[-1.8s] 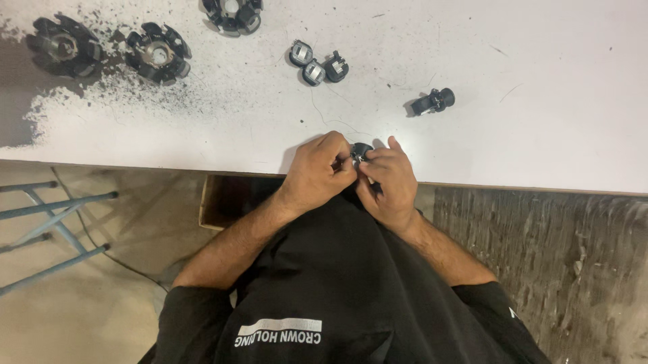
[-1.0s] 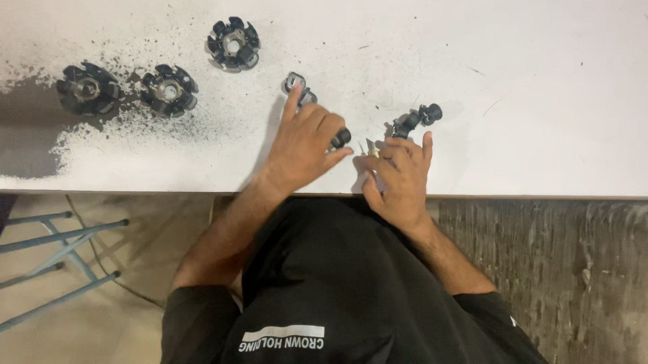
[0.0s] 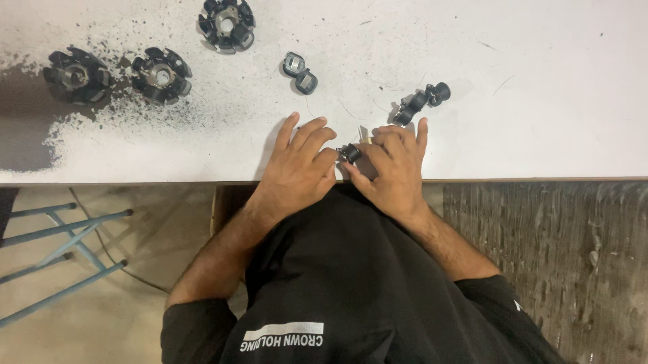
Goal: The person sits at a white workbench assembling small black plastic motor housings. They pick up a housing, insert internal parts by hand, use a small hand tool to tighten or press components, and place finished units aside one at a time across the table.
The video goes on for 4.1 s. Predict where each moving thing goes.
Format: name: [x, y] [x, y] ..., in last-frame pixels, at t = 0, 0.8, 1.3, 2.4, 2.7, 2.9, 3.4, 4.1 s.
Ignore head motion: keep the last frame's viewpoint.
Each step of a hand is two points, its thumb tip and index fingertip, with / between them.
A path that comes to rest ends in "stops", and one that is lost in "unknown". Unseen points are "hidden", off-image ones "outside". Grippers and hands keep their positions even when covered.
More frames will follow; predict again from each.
small blade with taped handle: [364, 138] [360, 171] [361, 167] [375, 145] [368, 135] [371, 137] [375, 142] [376, 141]
small black coil bobbin: [350, 154] [348, 152] [351, 148] [347, 152] [353, 151] [354, 154] [360, 158] [364, 157]
left hand: [333, 164]/[332, 156] [340, 162]/[339, 157] [342, 157]/[338, 156] [329, 156]/[327, 144] [345, 153]/[339, 153] [335, 142]/[334, 141] [350, 154]/[346, 153] [343, 159]/[343, 155]
right hand: [348, 169]/[358, 148] [357, 172]/[359, 167] [359, 169]/[361, 167] [381, 161]/[374, 157] [352, 165]/[360, 144] [355, 166]/[365, 147] [358, 169]/[370, 154] [357, 168]/[372, 153]

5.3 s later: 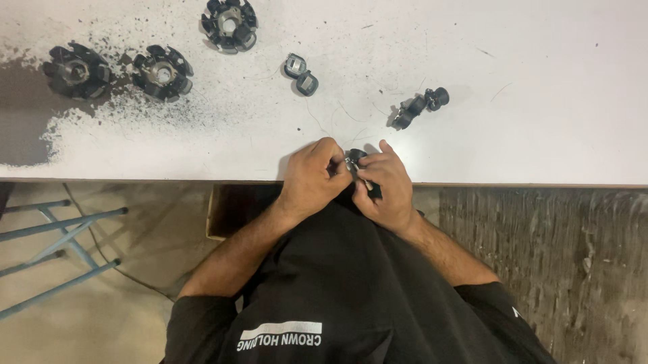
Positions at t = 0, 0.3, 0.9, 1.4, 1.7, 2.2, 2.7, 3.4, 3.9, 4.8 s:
small blade with taped handle: [362, 177] [361, 177] [396, 158] [364, 129] [347, 134] [360, 139] [364, 137] [358, 171] [359, 168] [356, 172]
small black coil bobbin: [355, 160] [356, 161] [389, 105] stops
small black coil bobbin: [307, 84] [307, 84] [307, 84] [331, 153] [334, 158] [348, 154] [348, 152] [348, 150] [349, 148] [344, 145]
left hand: [342, 162]/[334, 161] [343, 166]/[335, 164] [322, 109]/[291, 89] [327, 167]/[332, 151] [324, 161]/[338, 154] [336, 163]/[343, 150] [333, 160]/[334, 155] [336, 160]/[334, 158] [342, 156]/[336, 155] [329, 161]/[331, 154]
right hand: [359, 179]/[363, 173] [357, 178]/[359, 172] [388, 164]/[392, 164] [358, 167]/[356, 140] [343, 171]/[344, 144] [346, 169]/[358, 148] [349, 168]/[363, 148] [353, 170]/[355, 165] [354, 169]/[356, 163] [349, 165]/[348, 162]

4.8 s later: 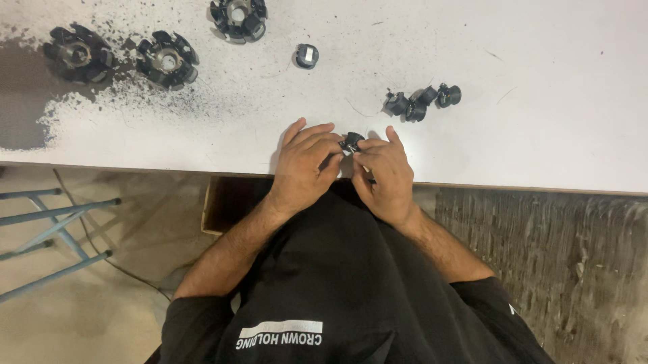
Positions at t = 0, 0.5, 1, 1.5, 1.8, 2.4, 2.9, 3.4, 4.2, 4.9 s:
small blade with taped handle: [364, 171] [369, 124] [372, 126] [374, 124] [364, 163] [365, 165] [375, 151] [369, 140] [372, 132] [375, 134]
small black coil bobbin: [352, 143] [352, 143] [356, 144] [356, 144] [357, 145] [356, 146] [390, 116] stops
small black coil bobbin: [307, 56] [307, 56] [307, 56] [307, 56] [307, 56] [307, 56] [307, 56] [330, 141] [353, 151] [356, 152]
left hand: [338, 158]/[340, 151] [335, 148]/[333, 142] [343, 150]/[344, 145] [341, 149]/[335, 147] [344, 148]/[336, 149] [343, 153]/[337, 149] [317, 76]/[305, 33] [349, 150]/[327, 132] [339, 167]/[348, 130] [345, 164]/[346, 154]
right hand: [357, 163]/[357, 160] [351, 155]/[360, 132] [356, 157]/[366, 136] [359, 160]/[366, 136] [361, 168]/[365, 156] [359, 165]/[362, 159] [380, 167]/[374, 161] [364, 169]/[364, 151] [348, 164]/[364, 142] [356, 166]/[369, 145]

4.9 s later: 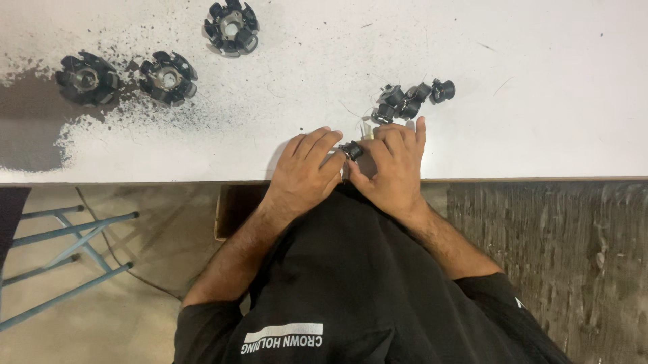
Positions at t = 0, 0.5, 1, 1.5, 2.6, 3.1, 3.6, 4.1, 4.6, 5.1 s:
small blade with taped handle: [367, 131] [364, 174] [362, 171] [368, 175] [364, 173] [362, 173] [362, 172] [364, 172] [368, 175] [361, 175]
right hand: [351, 165]/[361, 143] [358, 169]/[362, 161] [357, 168]/[359, 162] [361, 169]/[363, 165] [358, 167]/[360, 163] [356, 169]/[358, 164] [356, 168]/[359, 162] [355, 168]/[358, 162] [359, 167]/[362, 164] [353, 166]/[355, 165]

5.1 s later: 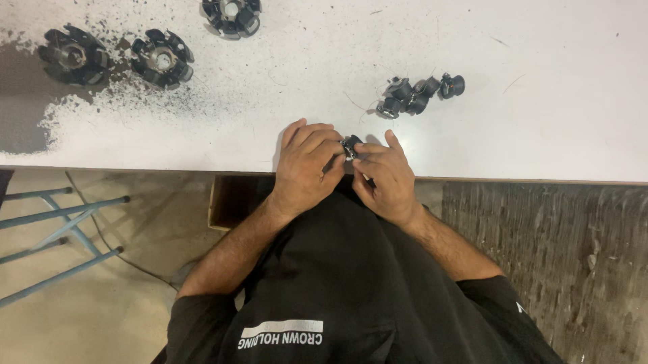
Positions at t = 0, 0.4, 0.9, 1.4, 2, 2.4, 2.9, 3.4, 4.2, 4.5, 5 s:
small blade with taped handle: [364, 176] [361, 173] [373, 129] [372, 131] [370, 129] [378, 130] [371, 132] [368, 156] [374, 165] [359, 137] [507, 45]
small black coil bobbin: [351, 147] [351, 147] [354, 146] [357, 150] [354, 150] [356, 150] [357, 153] [355, 147] [366, 139] hidden hidden
left hand: [340, 157]/[340, 149] [336, 161]/[329, 153] [338, 152]/[337, 149] [339, 159]/[338, 157] [338, 157]/[336, 152] [337, 158]/[336, 154] [346, 155]/[342, 149] [343, 157]/[335, 152] [355, 154]/[349, 148] [317, 129]/[316, 123] [287, 142]/[287, 138]
right hand: [357, 166]/[359, 166] [368, 168]/[362, 163] [357, 159]/[365, 141] [357, 161]/[368, 145] [356, 163]/[365, 144] [356, 162]/[368, 144] [356, 167]/[365, 145] [363, 167]/[364, 158] [368, 159]/[371, 153] [365, 142]/[372, 127] [511, 50]/[518, 36]

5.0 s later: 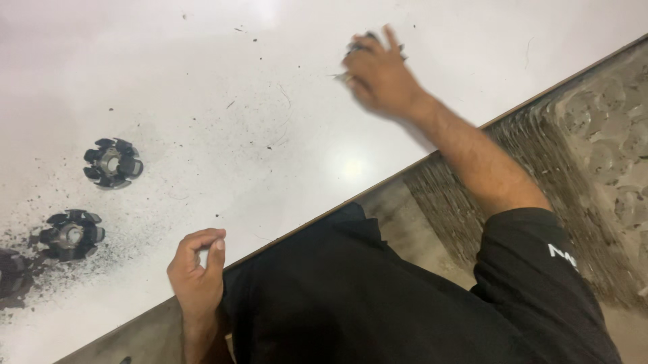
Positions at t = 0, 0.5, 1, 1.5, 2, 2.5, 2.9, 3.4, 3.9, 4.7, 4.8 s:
small blade with taped handle: [343, 78] [408, 24] [253, 92] [216, 269] [258, 209] [298, 169] [296, 186] [293, 184] [292, 200] [291, 192] [292, 190]
round black motor stator: [112, 163] [112, 163] [112, 163] [112, 163] [138, 191] [274, 203] [272, 201] [273, 200] [272, 199] [276, 194] [277, 194]
left hand: [219, 240]/[216, 237] [127, 301]/[123, 302] outside [163, 292]/[142, 280] [152, 216]/[141, 168] [297, 212]/[254, 195] [259, 212]/[248, 210] [272, 204]/[263, 193] [270, 203]/[262, 194] [275, 193]/[267, 193] [276, 195]/[268, 194]
right hand: [348, 79]/[346, 68] [404, 20]/[411, 10] [249, 95]/[249, 83] [227, 270]/[223, 262] [264, 214]/[268, 209] [304, 176]/[309, 162] [287, 190]/[285, 183] [293, 190]/[296, 181] [285, 200]/[283, 193] [287, 194]/[285, 186] [290, 194]/[288, 184]

